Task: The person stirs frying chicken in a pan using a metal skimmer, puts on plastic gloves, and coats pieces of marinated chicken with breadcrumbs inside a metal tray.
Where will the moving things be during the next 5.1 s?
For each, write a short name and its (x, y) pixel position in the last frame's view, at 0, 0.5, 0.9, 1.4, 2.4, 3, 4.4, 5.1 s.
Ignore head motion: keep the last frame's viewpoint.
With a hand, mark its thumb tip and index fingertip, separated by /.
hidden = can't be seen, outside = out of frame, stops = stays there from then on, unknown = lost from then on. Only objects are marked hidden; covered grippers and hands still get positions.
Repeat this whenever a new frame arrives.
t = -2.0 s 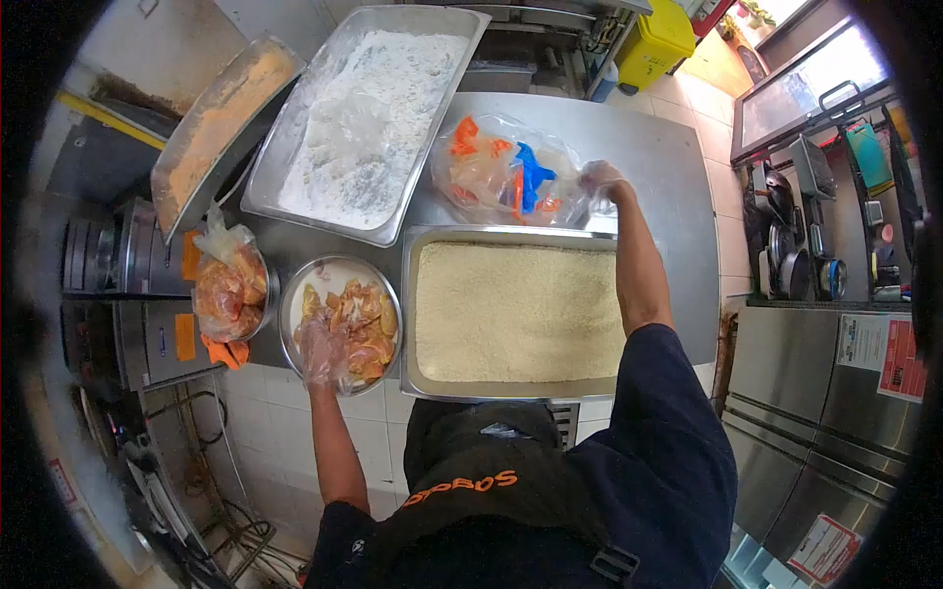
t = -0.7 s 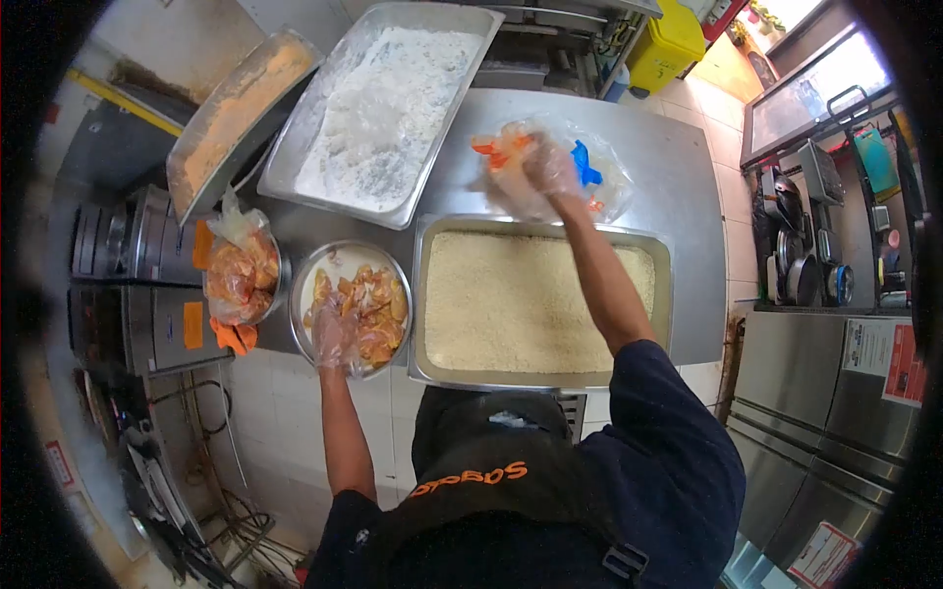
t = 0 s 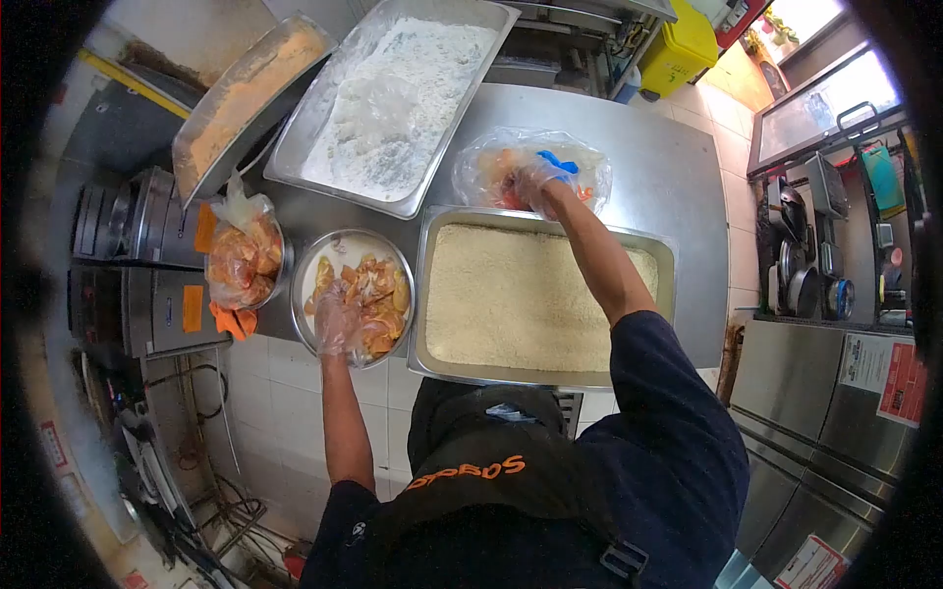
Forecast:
boneless chicken piece: hidden hidden hidden hidden hidden hidden (343, 320) (505, 325)
left hand: (356, 300)/(347, 286) (332, 295)/(319, 296) (338, 290)/(330, 279) (359, 273)/(350, 264) (373, 288)/(366, 279) (339, 291)/(333, 282) (349, 318)/(352, 304) (393, 315)/(392, 300)
right hand: (509, 178)/(502, 173) (520, 213)/(516, 200) (467, 308)/(463, 284) (499, 306)/(498, 292) (518, 301)/(520, 294) (519, 303)/(520, 295) (530, 291)/(540, 267) (584, 312)/(596, 312)

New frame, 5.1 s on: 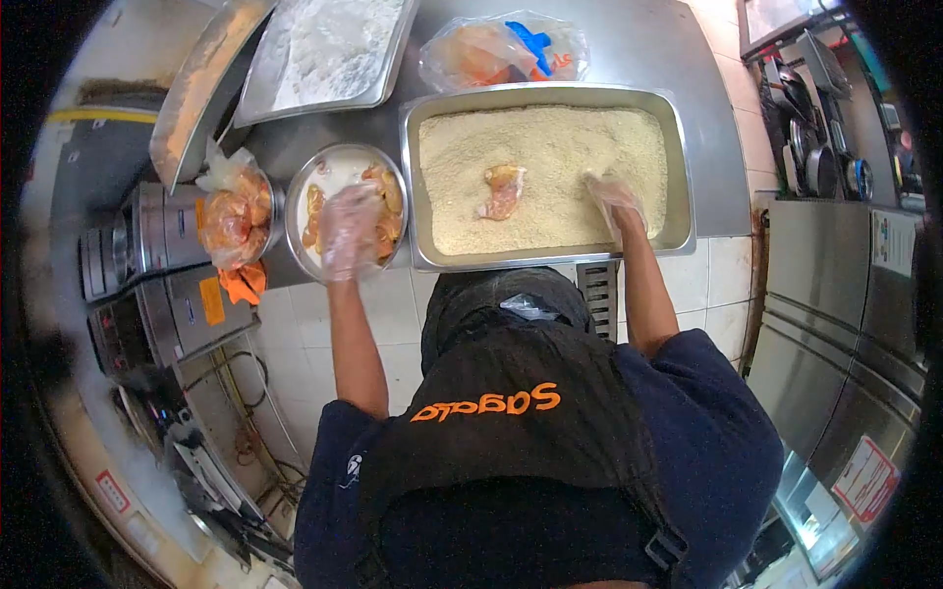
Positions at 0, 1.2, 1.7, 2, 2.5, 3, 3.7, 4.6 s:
boneless chicken piece: (502, 191) (465, 171) (479, 164) (488, 160) (502, 153) hidden hidden hidden
boneless chicken piece: hidden hidden (315, 203) (310, 210) (300, 200) (334, 190) (329, 197) (327, 189)
left hand: (380, 205)/(377, 192) (349, 236)/(346, 210) (319, 218)/(327, 205) (315, 209)/(319, 205) (309, 201)/(303, 194) (335, 191)/(332, 190) (316, 202)/(323, 192) (321, 202)/(323, 187)
right hand: (591, 175)/(604, 177) (457, 177)/(473, 158) (465, 185)/(492, 160) (492, 214)/(498, 182) (532, 189)/(544, 175) (471, 207)/(487, 210) (447, 205)/(452, 193) (491, 158)/(508, 150)

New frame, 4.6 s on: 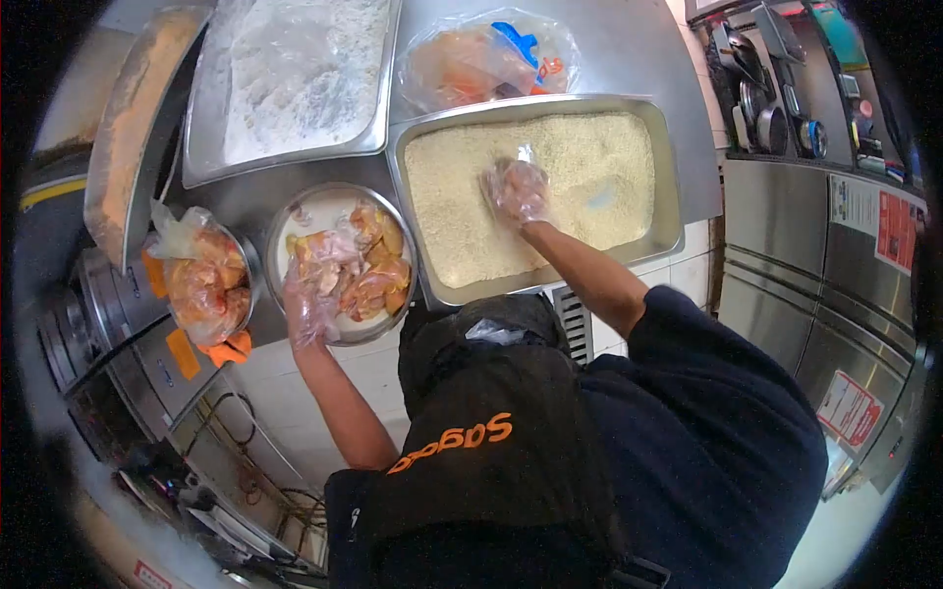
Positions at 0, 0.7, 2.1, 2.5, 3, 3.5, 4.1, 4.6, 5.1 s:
boneless chicken piece: hidden hidden hidden (519, 162) (528, 189) (522, 200) (535, 171) (534, 183) (618, 144)
boneless chicken piece: (321, 249) (318, 264) (321, 259) (318, 255) (312, 264) (317, 259) (316, 258) (315, 261) (304, 265)
left hand: (320, 268)/(314, 246) (318, 262)/(315, 246) (306, 266)/(310, 250) (298, 262)/(307, 246) (311, 264)/(315, 249) (316, 258)/(322, 245) (305, 259)/(308, 248) (309, 262)/(306, 248) (300, 272)/(295, 256)
right hand: (490, 181)/(503, 169) (489, 192)/(512, 162) (491, 187)/(509, 179) (511, 174)/(524, 154) (530, 203)/(533, 178) (473, 252)/(493, 231) (517, 173)/(525, 167) (518, 183)/(533, 172) (615, 135)/(623, 126)

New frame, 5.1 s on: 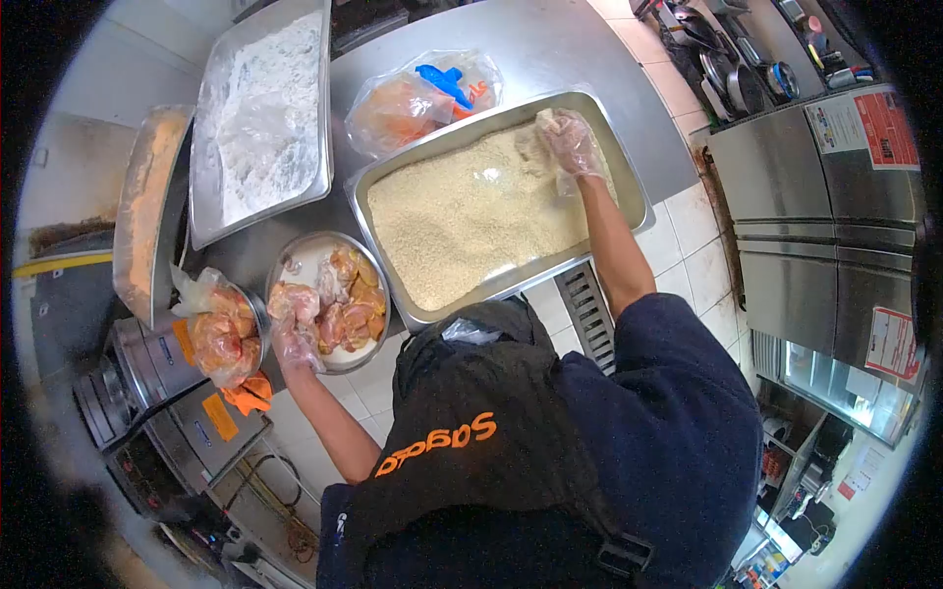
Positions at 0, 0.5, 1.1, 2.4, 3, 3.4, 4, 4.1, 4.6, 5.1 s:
boneless chicken piece: (548, 138) (488, 181) (554, 137) stops
boneless chicken piece: (293, 302) (291, 313) (353, 255) (402, 272) (402, 272) (402, 272) (402, 272) (402, 272) (402, 272) (402, 252)
left hand: (291, 308)/(288, 298) (289, 318)/(281, 306) (354, 262)/(361, 249) (235, 333)/(274, 263) (235, 369)/(237, 282) (233, 361)/(238, 293) (314, 294)/(293, 289) (334, 302)/(304, 292) (349, 294)/(330, 285) (339, 286)/(326, 286)
right hand: (543, 131)/(551, 121) (498, 162)/(504, 156) (562, 174)/(576, 168) (450, 215)/(448, 210) (361, 358)/(343, 321) (328, 343)/(325, 325) (458, 208)/(466, 192) (487, 185)/(496, 173) (406, 184)/(415, 182) (397, 251)/(401, 240)

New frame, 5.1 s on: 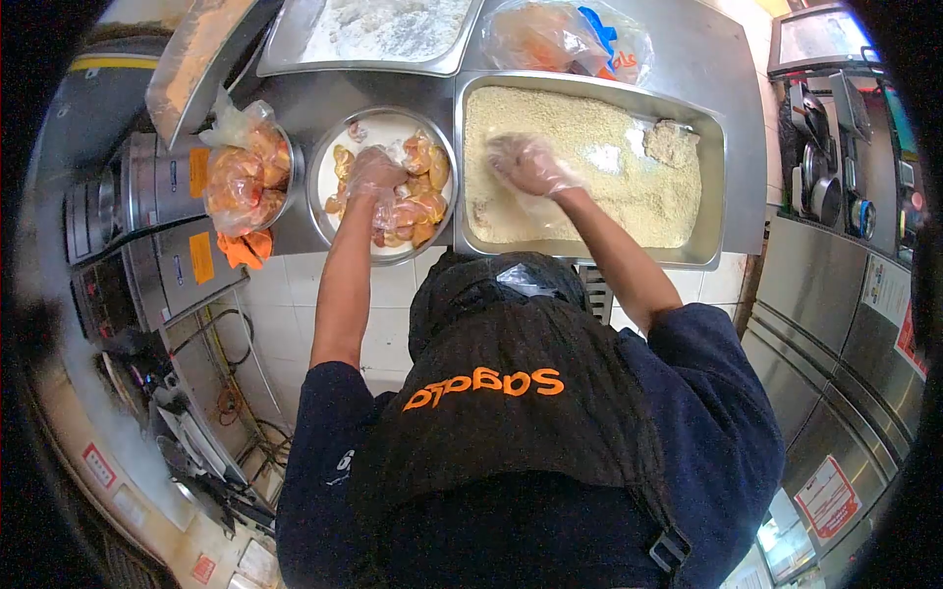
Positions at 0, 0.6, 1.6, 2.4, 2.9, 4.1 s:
boneless chicken piece: (497, 174) (528, 194) hidden hidden (566, 154) hidden
boneless chicken piece: hidden (393, 154) (368, 168) (373, 167) (389, 161) (379, 177)
left hand: (401, 175)/(386, 168) (384, 181)/(374, 172) (376, 180)/(375, 161) (371, 177)/(372, 166) (376, 172)/(373, 155) (376, 171)/(382, 161)
right hand: (486, 168)/(491, 159) (535, 131)/(544, 118) (520, 155)/(536, 144) (534, 210)/(546, 186) (565, 166)/(573, 147) (501, 181)/(495, 177)

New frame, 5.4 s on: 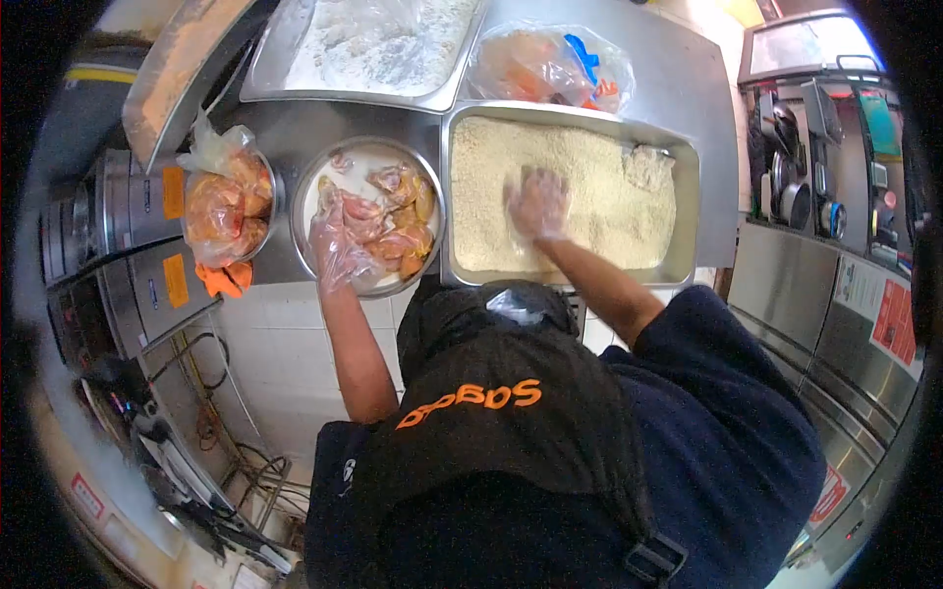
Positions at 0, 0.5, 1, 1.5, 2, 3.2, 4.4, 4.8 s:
boneless chicken piece: hidden (540, 221) (546, 200) (553, 187) (554, 177) hidden (590, 185) (637, 201)
left hand: (338, 193)/(351, 199) (374, 226)/(369, 213) (347, 204)/(357, 202) (348, 204)/(348, 195) (347, 201)/(352, 195) (350, 204)/(358, 200) (346, 207)/(352, 206) (349, 221)/(349, 214)
right hand: (513, 186)/(528, 170) (526, 231)/(536, 210) (558, 216)/(566, 205) (491, 214)/(488, 212) (531, 180)/(540, 177) (644, 216)/(654, 223) (607, 185)/(602, 177) (660, 200)/(650, 191)

